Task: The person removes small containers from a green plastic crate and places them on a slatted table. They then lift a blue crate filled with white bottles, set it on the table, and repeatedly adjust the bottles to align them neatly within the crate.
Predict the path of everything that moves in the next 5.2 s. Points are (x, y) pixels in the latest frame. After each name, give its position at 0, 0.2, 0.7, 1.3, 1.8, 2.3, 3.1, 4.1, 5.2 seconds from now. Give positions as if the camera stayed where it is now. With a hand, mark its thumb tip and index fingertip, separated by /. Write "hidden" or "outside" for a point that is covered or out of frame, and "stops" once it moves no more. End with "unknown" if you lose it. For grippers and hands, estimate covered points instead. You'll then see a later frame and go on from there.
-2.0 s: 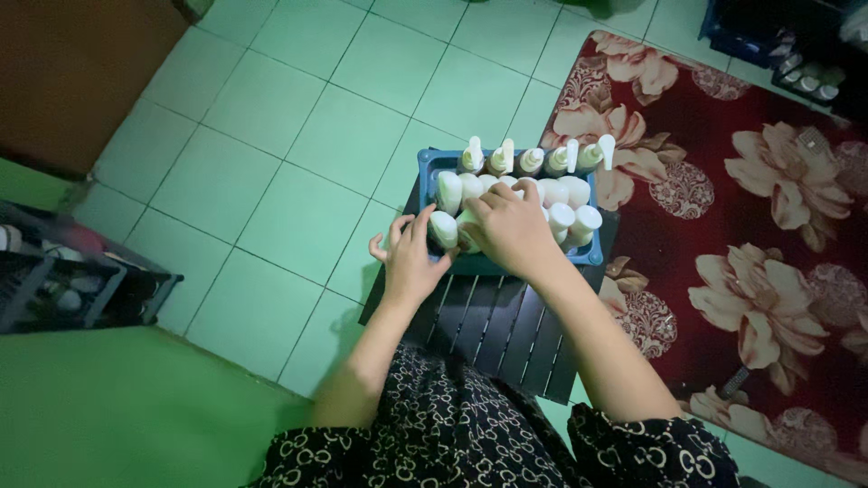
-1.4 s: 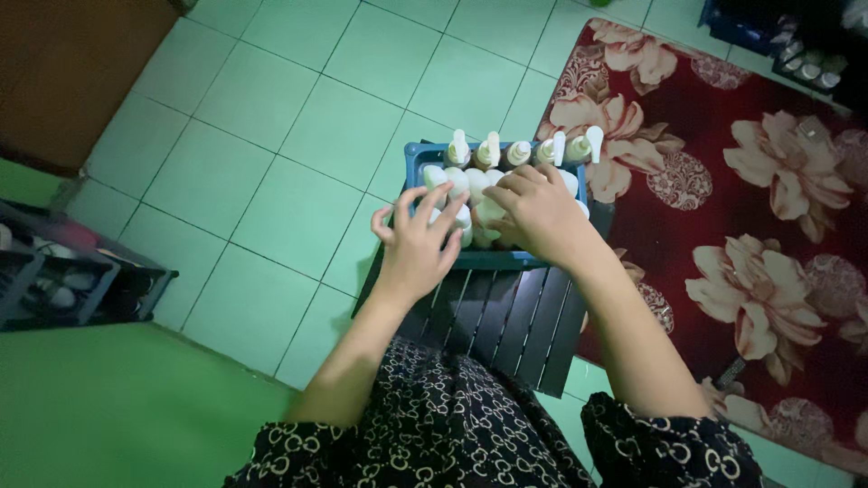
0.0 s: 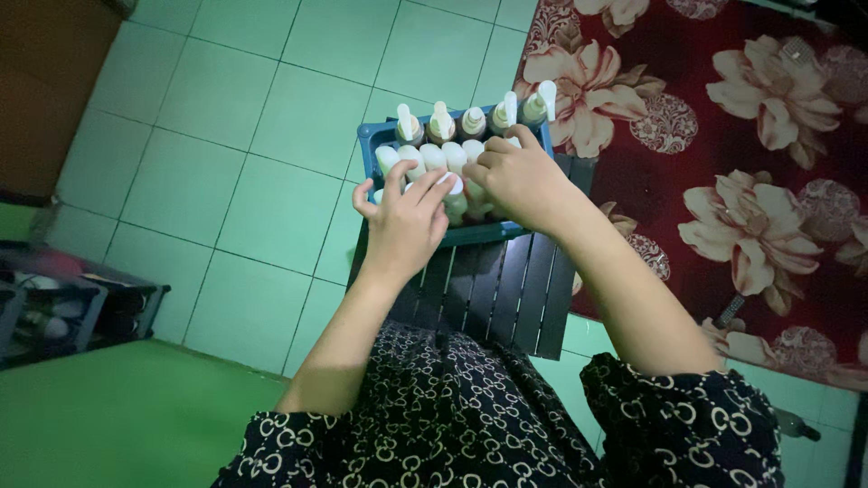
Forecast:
white round-capped bottle with pink label: hidden hidden hidden hidden hidden (534, 181) (557, 162) (550, 169) (548, 178)
white round-capped bottle: hidden hidden hidden hidden hidden (514, 180) (526, 182) (529, 176) (488, 189)
white bottle with orange label: (453, 194) (456, 195) (455, 193) (485, 191) (487, 190) hidden hidden hidden (460, 188)
left hand: (439, 208)/(451, 181) (440, 210)/(453, 182) (444, 212)/(453, 179) (463, 221)/(485, 179) (470, 217)/(487, 176) (510, 197)/(524, 157) (523, 185)/(528, 158) (526, 193)/(538, 151) (461, 190)/(465, 166)
right hand: (494, 199)/(471, 174) (490, 190)/(472, 176) (497, 198)/(476, 166) (520, 190)/(504, 165) (515, 190)/(506, 165) (536, 189)/(547, 154) (561, 173)/(569, 141) (544, 177)/(552, 140) (494, 189)/(493, 168)

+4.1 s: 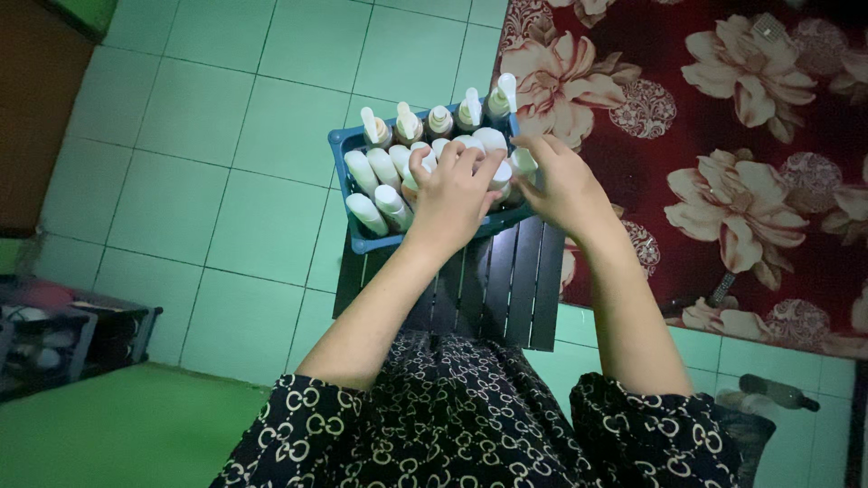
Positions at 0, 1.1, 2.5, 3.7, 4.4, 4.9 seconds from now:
white round-capped bottle with pink label: (522, 168) (508, 182) stops
white round-capped bottle: (498, 179) (458, 195) (467, 185) stops
white bottle with orange label: hidden (432, 197) hidden hidden hidden (415, 204)
left hand: (497, 195)/(504, 153) (433, 198)/(435, 174) (439, 207)/(439, 173) (376, 226)/(357, 198) (386, 229)/(360, 196) (346, 243)/(323, 213)
right hand: (514, 178)/(517, 141) (464, 194)/(460, 174) (464, 196)/(463, 166) (393, 217)/(387, 190) (396, 218)/(385, 189) (553, 190)/(562, 169)

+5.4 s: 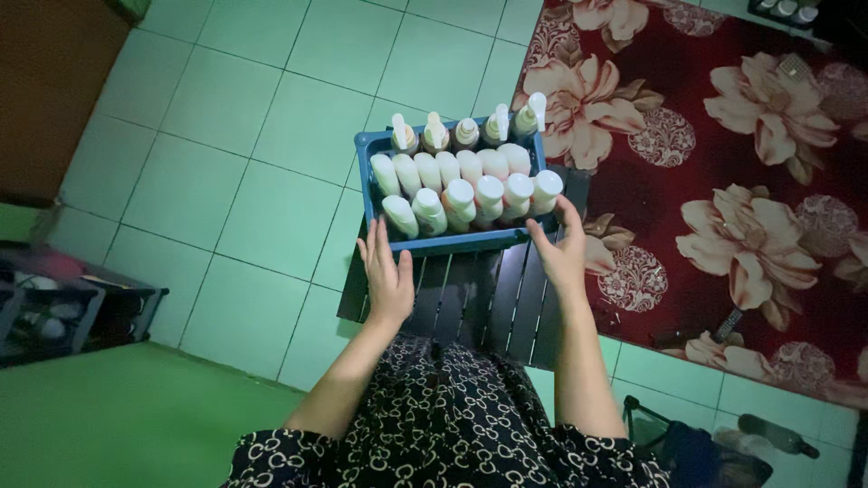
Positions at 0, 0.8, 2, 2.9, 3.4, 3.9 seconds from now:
left hand: (407, 251)/(381, 220) (396, 192)/(385, 159) (385, 182)/(383, 160) stops
right hand: (528, 223)/(552, 196) (532, 151)/(536, 127) (530, 156)/(542, 155) (523, 154)/(533, 151) (521, 158)/(530, 154) (479, 153)/(484, 144)

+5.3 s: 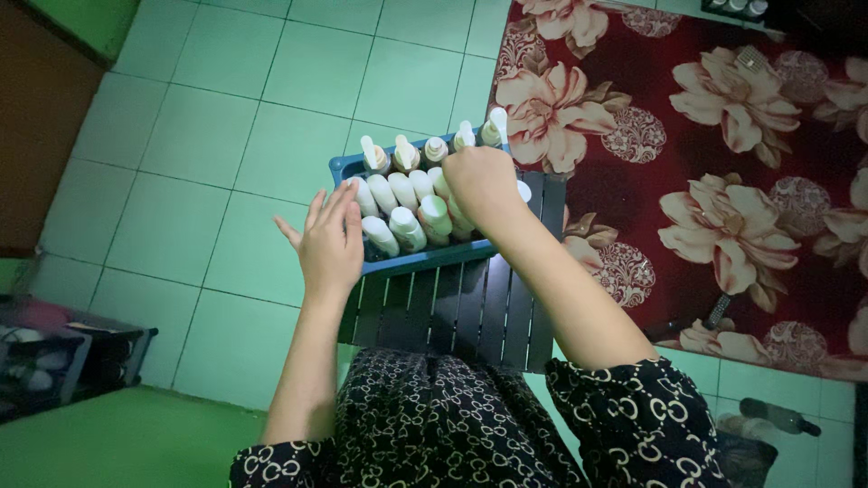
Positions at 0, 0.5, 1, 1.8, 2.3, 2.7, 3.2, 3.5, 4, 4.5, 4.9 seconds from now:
left hand: (355, 204)/(356, 185) (353, 205)/(355, 185) (353, 206)/(354, 186) (364, 216)/(354, 186) (365, 217)/(355, 189) (365, 217)/(358, 191) (363, 216)/(357, 193) (363, 217)/(357, 193) (362, 221)/(353, 193) (371, 264)/(350, 232) (395, 263)/(360, 229)
right hand: (461, 175)/(463, 179) (462, 176)/(464, 180) (462, 175)/(463, 179) (512, 160)/(510, 148) (488, 173)/(503, 172) (483, 171)/(499, 171) (480, 168)/(501, 171) (480, 170)/(501, 172) (488, 169)/(501, 165) (547, 231)/(544, 195) (512, 234)/(525, 203)

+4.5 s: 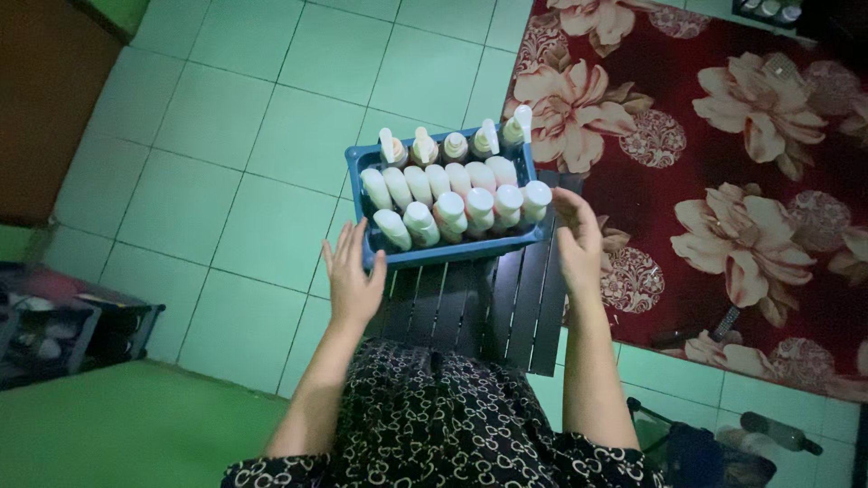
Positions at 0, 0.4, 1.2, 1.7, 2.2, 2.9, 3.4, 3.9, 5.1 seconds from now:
left hand: (382, 252)/(363, 220) (406, 252)/(373, 217) (415, 246)/(370, 219) (415, 250)/(375, 223) (416, 254)/(369, 217) (416, 260)/(370, 220) stops
right hand: (558, 227)/(558, 190) (523, 229)/(537, 198) (518, 225)/(529, 199) (521, 229)/(530, 203) (551, 239)/(565, 195) (446, 215)/(455, 188) (440, 215)/(451, 190) (461, 215)/(463, 186) (477, 213)/(481, 190)

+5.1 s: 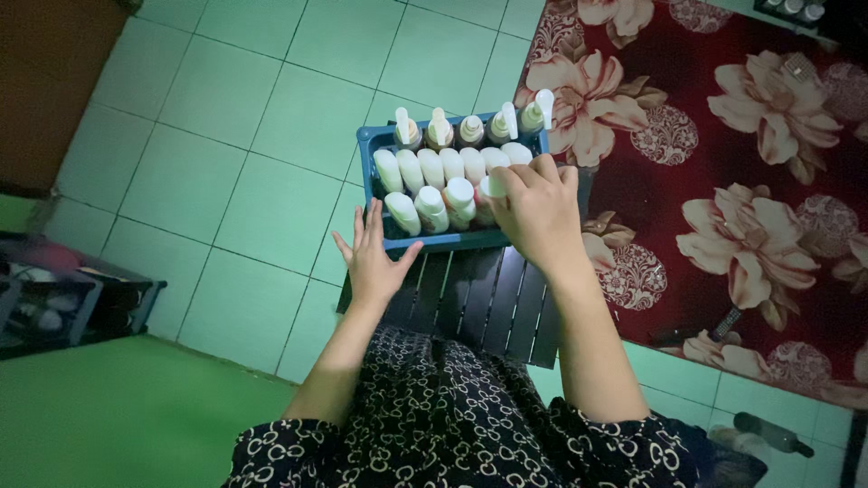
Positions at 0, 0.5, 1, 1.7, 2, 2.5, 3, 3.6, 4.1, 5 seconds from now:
left hand: (421, 245)/(377, 202) (421, 244)/(377, 201) (420, 245)/(376, 202) (422, 244)/(376, 200) (422, 244)/(376, 199) (420, 243)/(375, 199) (419, 243)/(373, 199) (419, 244)/(374, 200) (418, 255)/(370, 207) (428, 279)/(385, 239)
right hand: (489, 198)/(495, 175) (516, 196)/(532, 172) (530, 200)/(534, 167) (534, 216)/(551, 192) (542, 218)/(547, 195) (539, 216)/(546, 192) (536, 215)/(544, 192) (545, 222)/(555, 187) (575, 223)/(577, 188) (459, 269)/(472, 233)

